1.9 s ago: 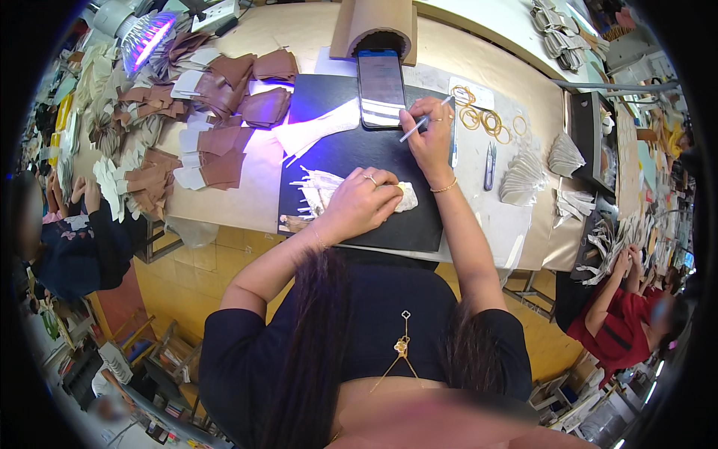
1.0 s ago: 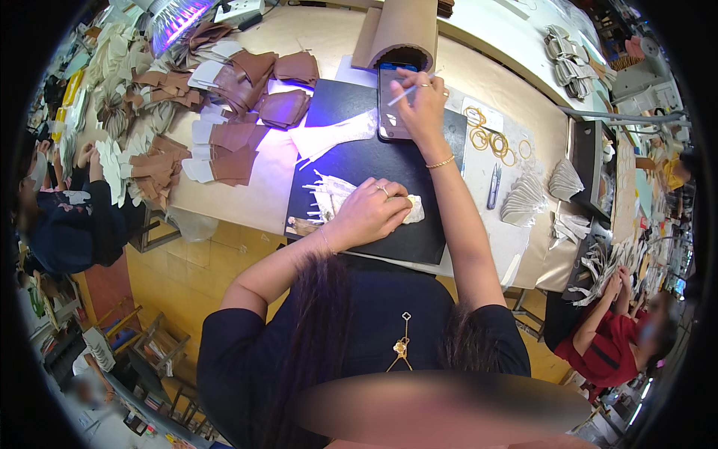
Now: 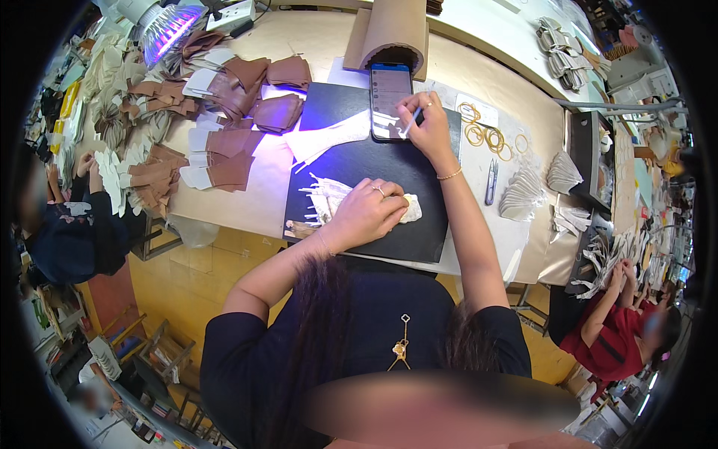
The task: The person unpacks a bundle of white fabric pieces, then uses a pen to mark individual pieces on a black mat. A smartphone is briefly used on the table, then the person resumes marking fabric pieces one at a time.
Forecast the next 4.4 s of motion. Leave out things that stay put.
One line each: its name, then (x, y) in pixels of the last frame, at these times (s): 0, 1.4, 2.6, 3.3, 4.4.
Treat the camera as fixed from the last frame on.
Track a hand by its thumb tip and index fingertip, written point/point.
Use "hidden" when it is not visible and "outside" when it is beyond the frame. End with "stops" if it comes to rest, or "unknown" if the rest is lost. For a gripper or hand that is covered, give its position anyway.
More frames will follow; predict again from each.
thin silver marking pen: (414, 117) (438, 131) (429, 129) (421, 100) (423, 118)
right hand: (398, 111)/(406, 110) (420, 113)/(413, 118) (410, 116)/(415, 122) (399, 97)/(404, 100) (403, 105)/(409, 110)

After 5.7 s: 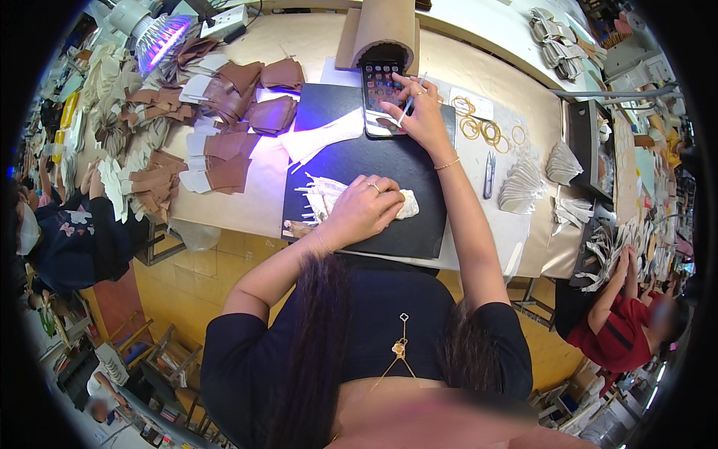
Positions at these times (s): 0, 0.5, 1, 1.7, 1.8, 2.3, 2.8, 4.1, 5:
thin silver marking pen: (411, 101) (406, 97) (410, 101) (406, 100) (403, 97) stops
left hand: (398, 207)/(397, 202) (399, 206)/(397, 201) (398, 207)/(397, 202) (388, 203)/(390, 197) (383, 202)/(387, 195) (380, 200)/(384, 194) stops
right hand: (379, 110)/(399, 100) (374, 104)/(392, 75) (385, 96)/(400, 91) (391, 88)/(399, 90) (389, 88)/(397, 92) (384, 88)/(392, 93) stops

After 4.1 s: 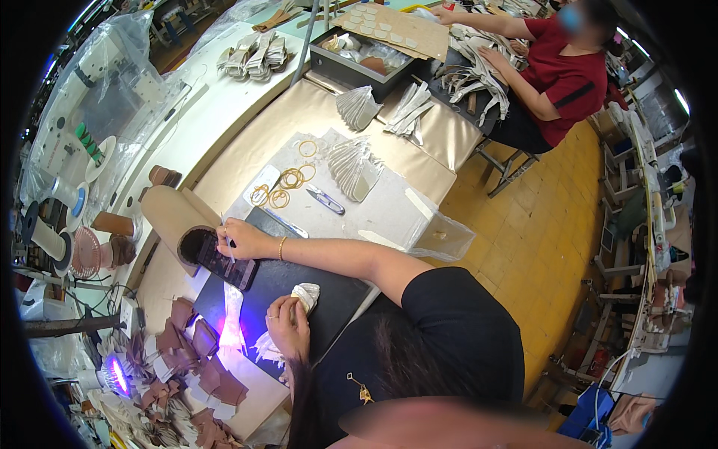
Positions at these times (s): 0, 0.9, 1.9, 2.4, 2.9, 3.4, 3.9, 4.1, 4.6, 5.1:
thin silver marking pen: (230, 240) (231, 240) (235, 240) (234, 241) (243, 207) (258, 221) (267, 230) (268, 231) (251, 226) (238, 235)
right hand: (219, 252)/(227, 247) (220, 252)/(228, 246) (224, 249)/(230, 243) (223, 251)/(231, 245) (227, 219)/(234, 223) (243, 231)/(254, 230) (251, 244)/(261, 250) (249, 242)/(257, 250) (234, 235)/(244, 237) (229, 250)/(234, 245)

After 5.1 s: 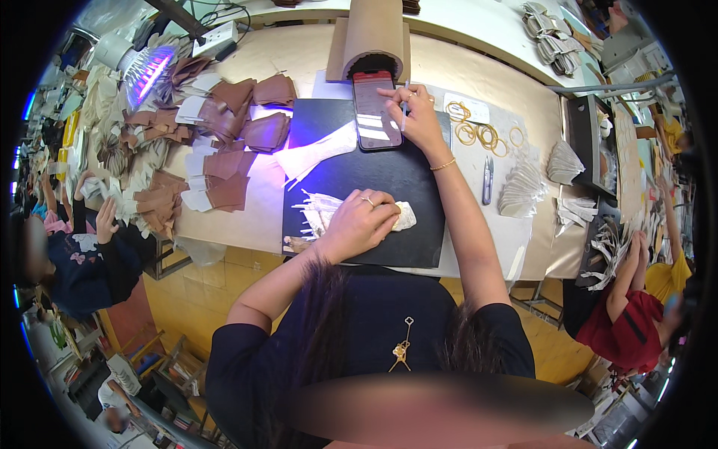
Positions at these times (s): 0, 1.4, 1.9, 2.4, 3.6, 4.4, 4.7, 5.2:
thin silver marking pen: (405, 107) (430, 97) (425, 102) (414, 105) (403, 96) (410, 98) (415, 94) (399, 96)
right hand: (385, 105)/(391, 108) (409, 89)/(416, 97) (405, 93)/(413, 102) (394, 100)/(400, 102) (387, 100)/(391, 93) (394, 98)/(397, 93) (399, 93)/(400, 88) (389, 102)/(391, 90)

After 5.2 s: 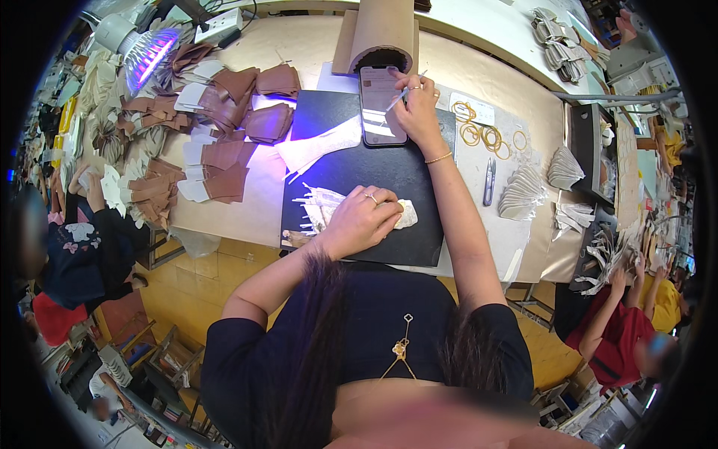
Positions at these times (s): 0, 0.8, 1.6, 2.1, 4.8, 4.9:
thin silver marking pen: (405, 92) (424, 94) (424, 96) stops
right hand: (395, 98)/(398, 86) (409, 78)/(413, 92) (407, 80)/(407, 99) (408, 79)/(408, 100) (403, 81)/(401, 93) (404, 80)/(401, 92)

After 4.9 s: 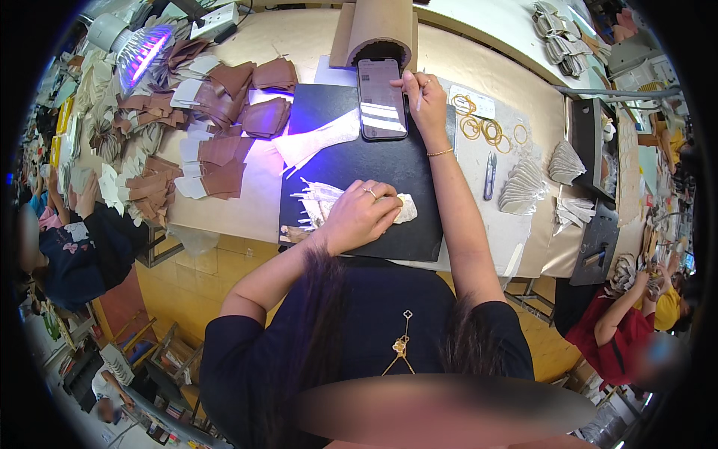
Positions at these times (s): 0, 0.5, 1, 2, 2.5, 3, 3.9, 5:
thin silver marking pen: (421, 93) (422, 93) (422, 93) (417, 138) (418, 141) (415, 117) (413, 126) (414, 77)
black smartphone: (381, 100) (381, 100) (381, 100) (381, 100) (381, 100) (381, 100) (381, 101) (378, 65)
right hand: (403, 73)/(400, 85) (402, 74)/(400, 87) (403, 73)/(399, 88) (392, 121)/(390, 132) (392, 125)/(392, 136) (392, 105)/(393, 105) (385, 127)/(396, 127) (371, 89)/(404, 67)

